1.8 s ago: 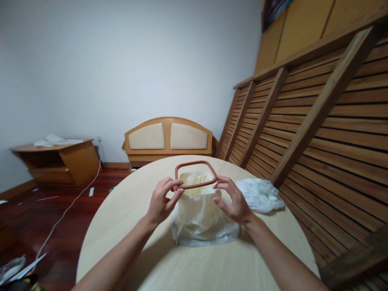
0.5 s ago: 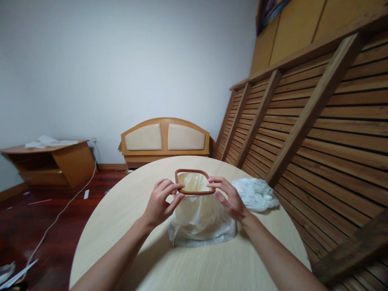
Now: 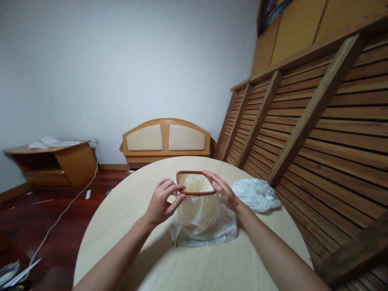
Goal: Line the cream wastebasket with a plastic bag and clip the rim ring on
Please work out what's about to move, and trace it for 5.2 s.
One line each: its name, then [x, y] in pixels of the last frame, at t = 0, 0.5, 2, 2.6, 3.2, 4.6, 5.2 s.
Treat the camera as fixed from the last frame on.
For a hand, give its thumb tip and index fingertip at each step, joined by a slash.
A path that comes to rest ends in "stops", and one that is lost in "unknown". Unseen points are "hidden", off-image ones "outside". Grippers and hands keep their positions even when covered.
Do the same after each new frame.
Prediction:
cream wastebasket: [196, 204] [196, 204] [196, 204] [196, 205] [194, 200] [194, 195] [192, 195]
white translucent plastic bag: [202, 215] [202, 215] [202, 215] [202, 215] [198, 209] [196, 202] [194, 203]
left hand: [183, 194]/[186, 189] [178, 185]/[183, 183] [187, 191]/[184, 174] [185, 188]/[182, 173] [191, 200]/[176, 173] [187, 227]/[183, 188] [185, 197]/[177, 174]
right hand: [212, 183]/[203, 173] [211, 186]/[202, 174] [209, 192]/[202, 173] [213, 184]/[203, 172] [211, 192]/[205, 175] [205, 228]/[200, 194] [200, 203]/[198, 179]

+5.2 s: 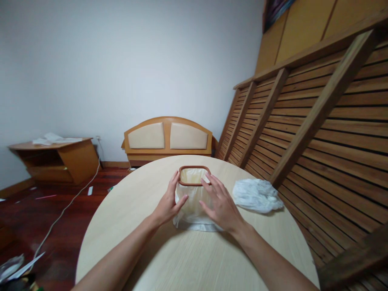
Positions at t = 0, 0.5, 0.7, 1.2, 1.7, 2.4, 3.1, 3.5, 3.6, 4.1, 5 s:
brown rim ring: [195, 175] [199, 173] [197, 168] [205, 154] [209, 150] [230, 152] [235, 153] stops
cream wastebasket: [195, 195] [198, 191] [197, 184] [205, 166] [209, 161] [229, 164] stops
white translucent plastic bag: [196, 203] [204, 198] [203, 190] [206, 171] [209, 166] [227, 168] [233, 168] [233, 168] [233, 168] [233, 168] [229, 168]
left hand: [187, 196]/[179, 173] [189, 200]/[184, 179] [191, 205]/[186, 182] [193, 211]/[190, 193] [193, 210]/[192, 195] [194, 209]/[195, 202] [194, 209]/[195, 202] [195, 214]/[195, 202] [195, 214]/[196, 202] [195, 213]/[197, 202] [197, 209]/[197, 196]
right hand: [202, 202]/[200, 178] [193, 201]/[191, 178] [194, 191]/[190, 172] [201, 169]/[202, 157] [205, 156]/[209, 154] [226, 158]/[232, 156] [202, 198]/[206, 188] unknown

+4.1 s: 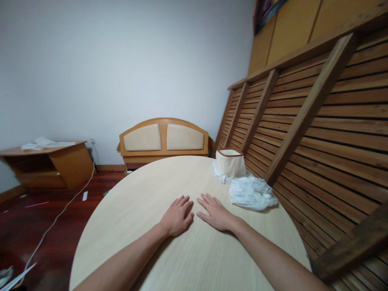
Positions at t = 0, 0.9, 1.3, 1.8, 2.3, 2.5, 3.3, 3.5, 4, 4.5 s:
brown rim ring: [230, 153] [228, 153] [196, 164] [195, 180] [201, 183] [201, 179] [207, 181] [209, 199] [218, 214] [218, 214]
cream wastebasket: [229, 164] [227, 163] [192, 174] [184, 183] [184, 186] [183, 186] [174, 181] [169, 183] [177, 184] [178, 187]
white translucent plastic bag: [229, 167] [225, 167] [189, 178] [178, 184] [179, 186] [178, 186] [172, 185] [171, 187] [178, 188] [181, 191]
left hand: [192, 214]/[194, 203] [194, 210]/[193, 196] [189, 198]/[171, 177] [189, 201]/[177, 177] [185, 203]/[184, 179] [184, 201]/[180, 178] [177, 191]/[163, 171] [172, 186]/[155, 172] [180, 192]/[165, 178] [178, 193]/[158, 169]
right hand: [197, 214]/[196, 199] [223, 159]/[221, 158] [196, 179]/[195, 177] [193, 200]/[195, 198] [197, 195]/[198, 199] [203, 190]/[204, 194] [204, 195]/[207, 197] [206, 212]/[207, 214] [190, 217]/[189, 213] [186, 219]/[186, 216]

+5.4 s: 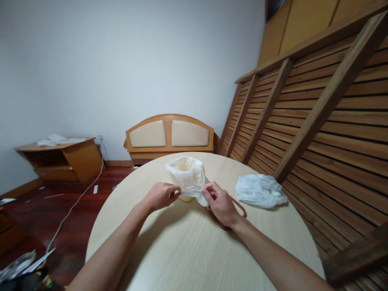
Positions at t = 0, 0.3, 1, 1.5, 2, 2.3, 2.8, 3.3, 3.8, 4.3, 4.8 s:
cream wastebasket: [185, 180] [185, 180] [185, 180] [185, 180] [185, 180] [185, 180] [185, 180] [185, 180] [185, 180] [187, 184] [190, 187]
white translucent plastic bag: [189, 180] [188, 182] [193, 175] [200, 179] [199, 185] [200, 172] [192, 172] [203, 171] [203, 188] [229, 178] [215, 182]
left hand: [178, 193]/[179, 194] [170, 183]/[167, 188] [170, 178]/[173, 177] [181, 187]/[184, 187] [181, 189]/[184, 186] [176, 183]/[181, 171] [159, 166]/[162, 168] [148, 170]/[152, 167] [201, 228]/[215, 210] [188, 190]/[191, 174] [187, 188]/[189, 182]
right hand: [202, 190]/[203, 193] [204, 202]/[203, 189] [223, 184]/[222, 183] [226, 182]/[217, 172] [208, 179]/[205, 178] [210, 149]/[206, 144] [212, 158]/[205, 154] [269, 169]/[263, 162] [212, 225]/[212, 182] [259, 168]/[268, 156] [218, 186]/[232, 161]

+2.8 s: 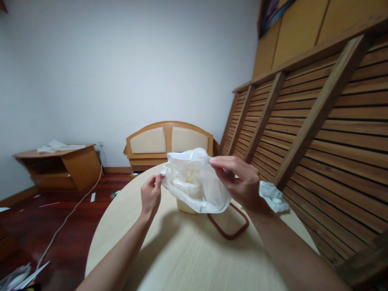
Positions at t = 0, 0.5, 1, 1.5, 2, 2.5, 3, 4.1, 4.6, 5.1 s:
white translucent plastic bag: [195, 180] [206, 179] [206, 196] [230, 186] [217, 189] [219, 179] [191, 194] [147, 196] stops
knotted white plastic bag: [272, 197] [272, 197] [272, 197] [272, 197] [272, 197] [272, 197] [272, 197] [253, 188] [229, 240] [215, 240]
left hand: [162, 174]/[164, 176] [151, 177]/[155, 174] [205, 236]/[219, 218] [191, 198]/[193, 182] [189, 196]/[192, 189] [195, 202]/[193, 180] [181, 202]/[167, 185] [156, 192]/[150, 178] [216, 223]/[210, 196] [199, 196]/[193, 192]
right hand: [215, 167]/[209, 163] [268, 177]/[262, 169] [216, 233]/[215, 189] [259, 175]/[267, 164] [219, 194]/[233, 168] [234, 191]/[241, 171] [209, 222]/[198, 208] [262, 177]/[263, 168] [221, 199]/[218, 184] [210, 216]/[205, 193]

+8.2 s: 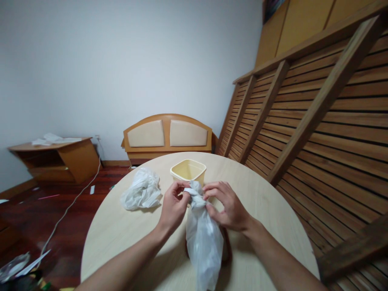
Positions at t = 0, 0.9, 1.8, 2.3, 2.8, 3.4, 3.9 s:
knotted white plastic bag: [204, 234] [212, 232] [213, 231] [214, 229] [213, 229] [213, 234] [215, 234]
left hand: [191, 192]/[190, 189] [195, 192]/[198, 192] [195, 188]/[195, 192] [194, 191]/[196, 192] [197, 192]/[201, 196] [198, 198]/[182, 179] [205, 204]/[204, 199]
right hand: [205, 205]/[203, 201] [214, 196]/[210, 194] [214, 195]/[215, 193] [213, 188]/[214, 188] [213, 187]/[210, 175] [201, 205]/[200, 206] [199, 209]/[202, 205]

